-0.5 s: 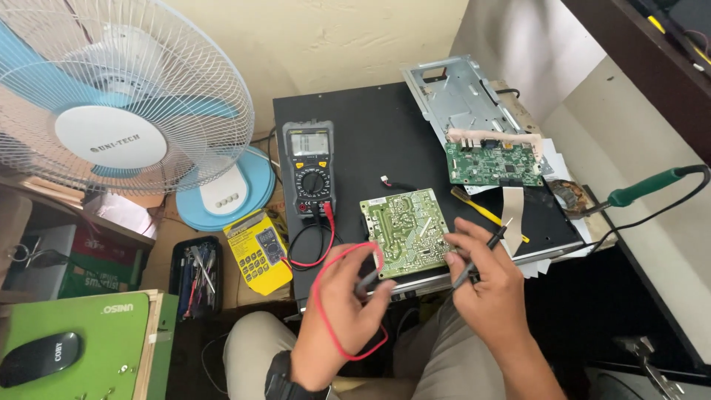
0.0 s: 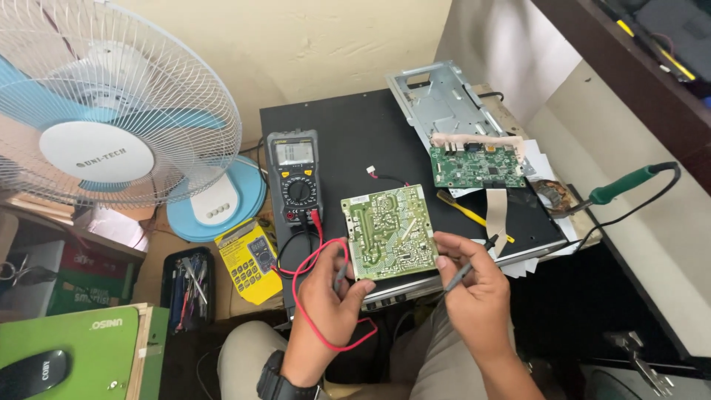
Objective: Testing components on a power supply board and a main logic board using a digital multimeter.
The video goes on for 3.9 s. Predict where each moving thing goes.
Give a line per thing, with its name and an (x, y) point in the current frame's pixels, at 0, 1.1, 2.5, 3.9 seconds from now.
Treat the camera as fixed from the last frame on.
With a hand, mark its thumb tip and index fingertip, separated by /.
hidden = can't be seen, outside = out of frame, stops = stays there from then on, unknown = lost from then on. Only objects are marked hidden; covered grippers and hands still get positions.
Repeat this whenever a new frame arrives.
multimeter probe with red lead: (339, 277) (347, 285) (331, 273) (314, 268)
multimeter probe with black lead: (470, 263) (462, 260) (467, 264) (460, 235)
left hand: (369, 284)/(346, 245) (367, 285)/(348, 248) (367, 278)/(346, 235) (352, 261)/(341, 237)
right hand: (441, 259)/(437, 238) (443, 259)/(426, 248) (432, 263)/(431, 245) (441, 207)/(433, 196)

